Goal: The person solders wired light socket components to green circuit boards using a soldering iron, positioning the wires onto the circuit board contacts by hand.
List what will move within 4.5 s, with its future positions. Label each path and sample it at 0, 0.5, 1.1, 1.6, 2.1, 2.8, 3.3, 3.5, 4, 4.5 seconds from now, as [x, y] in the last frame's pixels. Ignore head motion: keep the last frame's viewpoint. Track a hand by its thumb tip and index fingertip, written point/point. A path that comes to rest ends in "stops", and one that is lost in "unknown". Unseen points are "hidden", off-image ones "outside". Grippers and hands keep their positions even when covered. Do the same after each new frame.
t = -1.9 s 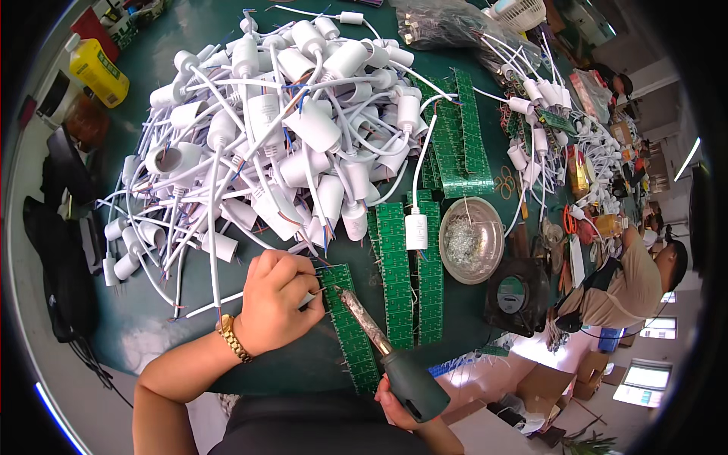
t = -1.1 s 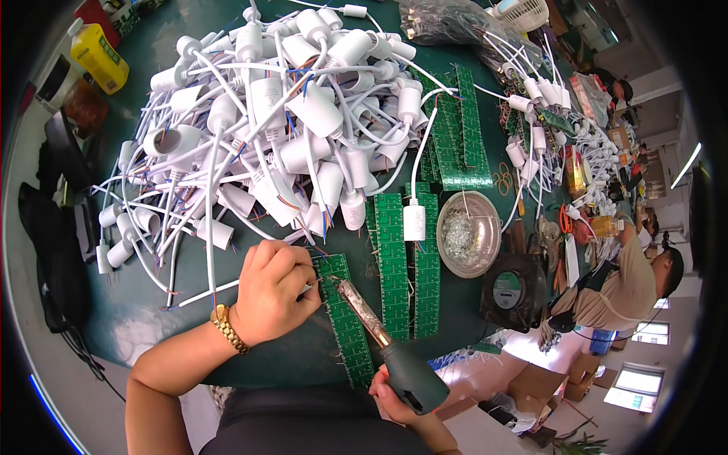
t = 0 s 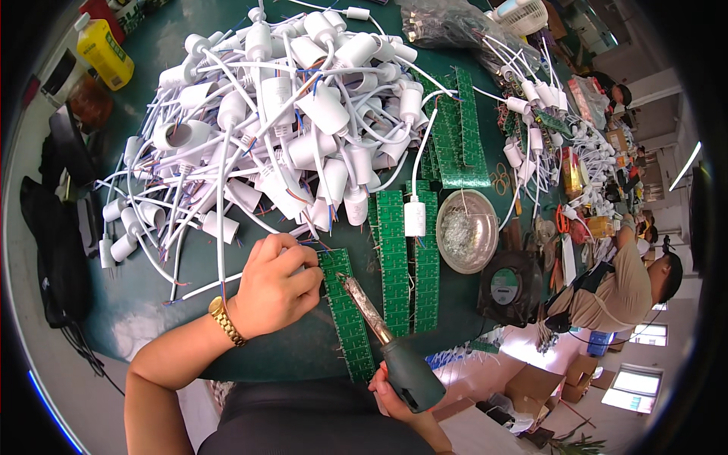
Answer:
soldering gun with dark green handle: [397, 356] [388, 356] [418, 355] [430, 328] [419, 328] [416, 334] [414, 333] [416, 340] [408, 363] [380, 377]
white wired light socket: hidden hidden hidden hidden hidden [314, 392] [299, 280] [300, 272] [300, 271] [303, 266]
left hand: [309, 282]/[315, 278] [307, 281]/[313, 277] [309, 278]/[314, 275] [314, 287]/[317, 278] [290, 291]/[284, 288] [310, 406]/[326, 398] [306, 293]/[319, 289] [310, 294]/[317, 291] [308, 297]/[310, 295] [312, 292]/[315, 289]
right hand: [374, 385]/[379, 365] [366, 386]/[368, 373] [389, 387]/[393, 361] [396, 365]/[396, 335] [389, 358]/[389, 334] [380, 363]/[386, 339] [381, 367]/[386, 341] [383, 377]/[387, 350] [378, 391]/[387, 365] [366, 399]/[369, 396]

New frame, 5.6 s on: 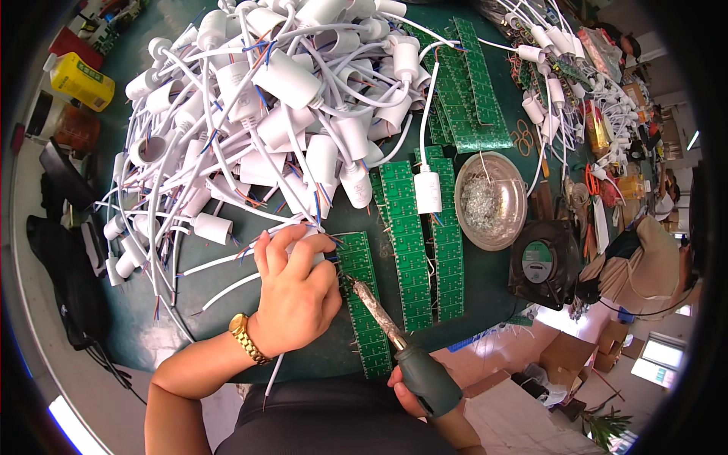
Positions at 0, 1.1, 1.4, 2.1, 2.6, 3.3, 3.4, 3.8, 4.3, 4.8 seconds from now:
soldering gun with dark green handle: [413, 363] [435, 358] [434, 357] [422, 362] [416, 360] [434, 365] [445, 360] [468, 346] [441, 347] [438, 338]
white wired light socket: hidden [308, 253] [308, 251] [303, 242] [303, 240] [308, 239] [306, 238] [308, 235] [308, 236] [315, 285]
right hand: [395, 377]/[400, 372] [402, 379]/[408, 362] [400, 380]/[407, 361] [401, 381]/[403, 369] [393, 382]/[394, 373] [399, 388]/[403, 373] [406, 388]/[409, 372] [430, 381]/[437, 352] [402, 385]/[408, 356] [399, 372]/[405, 346]

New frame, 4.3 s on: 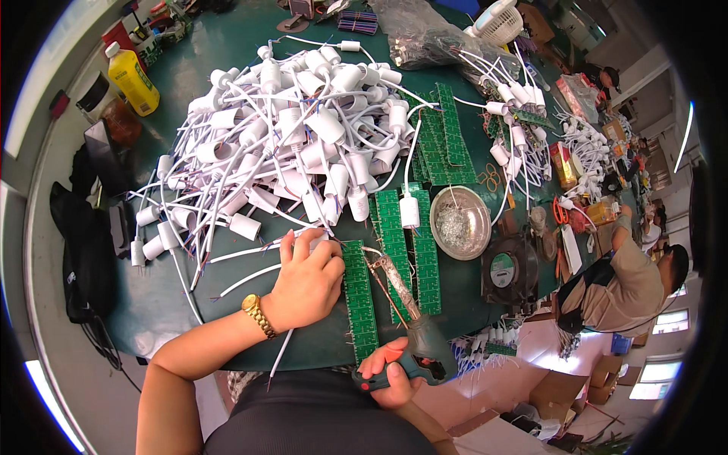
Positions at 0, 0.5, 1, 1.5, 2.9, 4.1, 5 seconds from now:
soldering gun with dark green handle: [423, 334] [421, 332] [422, 340] [420, 334] [417, 347] [389, 368] [406, 366]
white wired light socket: [317, 245] [320, 285] [324, 257] stops
white wired light socket: hidden hidden hidden [350, 180] [316, 276] [315, 287] [320, 286]
left hand: [334, 277]/[337, 268] [304, 317]/[309, 290] [291, 239]/[311, 233] [328, 205]/[358, 187] [329, 290]/[333, 287] [328, 286]/[324, 288] [328, 285]/[326, 286]
right hand: [391, 369]/[395, 343] [388, 361]/[393, 339] [392, 366]/[394, 343] [388, 358]/[393, 336] [385, 373]/[388, 350] [372, 383]/[373, 378] [379, 387]/[383, 367]

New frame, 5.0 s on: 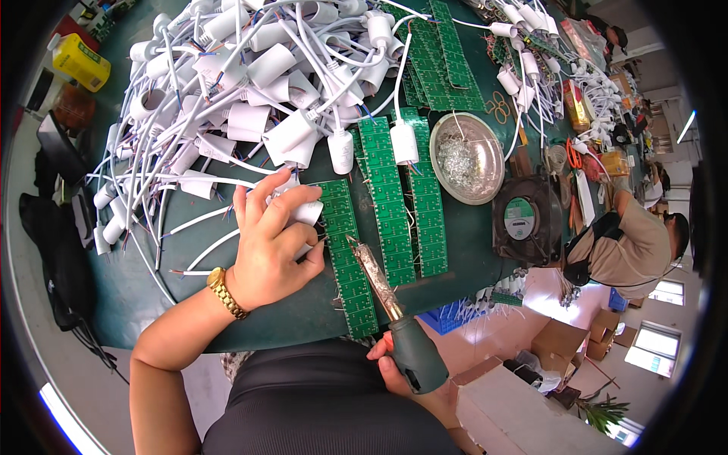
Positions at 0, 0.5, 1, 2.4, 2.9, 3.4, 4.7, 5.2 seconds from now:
soldering gun with dark green handle: [407, 336] [397, 337] [392, 335] [418, 307] [418, 312] [442, 323] [450, 307] [445, 308]
white wired light socket: [290, 132] [290, 132] [290, 132] [288, 137] [169, 141] hidden [245, 143] [245, 143]
left hand: [308, 244]/[302, 247] [307, 251]/[305, 253] [308, 250]/[304, 251] [290, 176]/[285, 146] [121, 159]/[135, 131] [242, 175]/[254, 164] [293, 2]/outside [142, 43]/[143, 29]
right hand: [377, 361]/[380, 337] [369, 361]/[373, 354] [368, 357]/[367, 354] [380, 344]/[382, 309] [380, 352]/[381, 313] [402, 355]/[406, 320] [411, 339]/[418, 308] [409, 338]/[413, 309]

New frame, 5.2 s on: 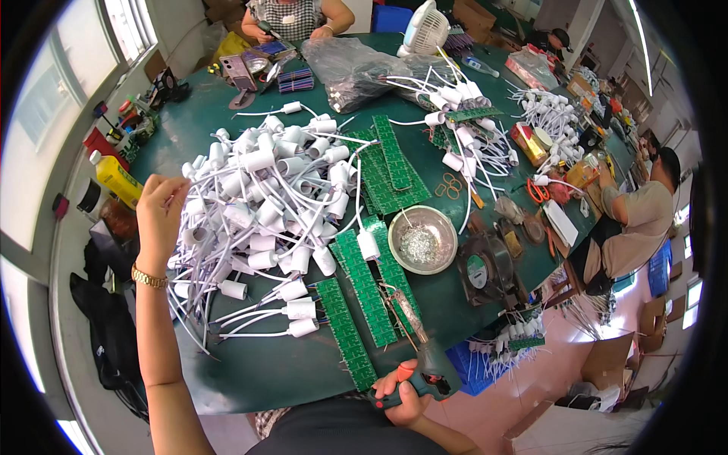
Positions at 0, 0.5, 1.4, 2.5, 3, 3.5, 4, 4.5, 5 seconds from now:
soldering gun with dark green handle: [430, 356] [419, 363] [413, 363] [396, 401] [413, 394] [415, 397] [413, 397] [404, 402] [418, 395]
white wired light socket: hidden [247, 181] [308, 334] [312, 331] hidden hidden hidden hidden hidden
left hand: [185, 191]/[184, 181] [238, 185]/[244, 169] [321, 347]/[324, 341] [320, 339]/[326, 331] stops
right hand: [403, 384]/[405, 362] [393, 390]/[396, 366] [386, 393]/[388, 370] [380, 420]/[385, 414] [389, 415]/[391, 407] [392, 418]/[393, 408] [390, 419]/[392, 413] [384, 422]/[390, 415] [393, 415]/[395, 402]

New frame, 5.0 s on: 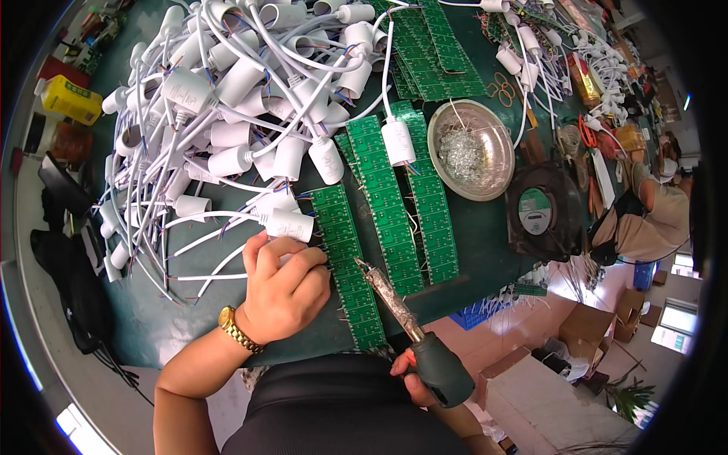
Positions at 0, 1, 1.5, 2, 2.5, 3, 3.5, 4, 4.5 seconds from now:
soldering gun with dark green handle: [430, 353] [432, 309] [472, 342] [478, 334] [428, 345] [420, 361] [397, 359] [415, 360] [408, 363]
white wired light socket: [398, 143] [398, 143] [402, 143] [284, 407] [307, 302] stops
left hand: [315, 275]/[323, 274] [277, 286]/[301, 259] [378, 162]/[419, 149] [300, 385]/[298, 381] [321, 291]/[329, 283] [318, 290]/[324, 287] stops
right hand: [399, 374]/[402, 357] [395, 350]/[400, 316] [424, 369]/[439, 341] [438, 361]/[447, 331] [394, 373]/[396, 348] [390, 377]/[392, 364] [380, 378]/[388, 357] [388, 380]/[391, 366] [390, 379]/[395, 376]

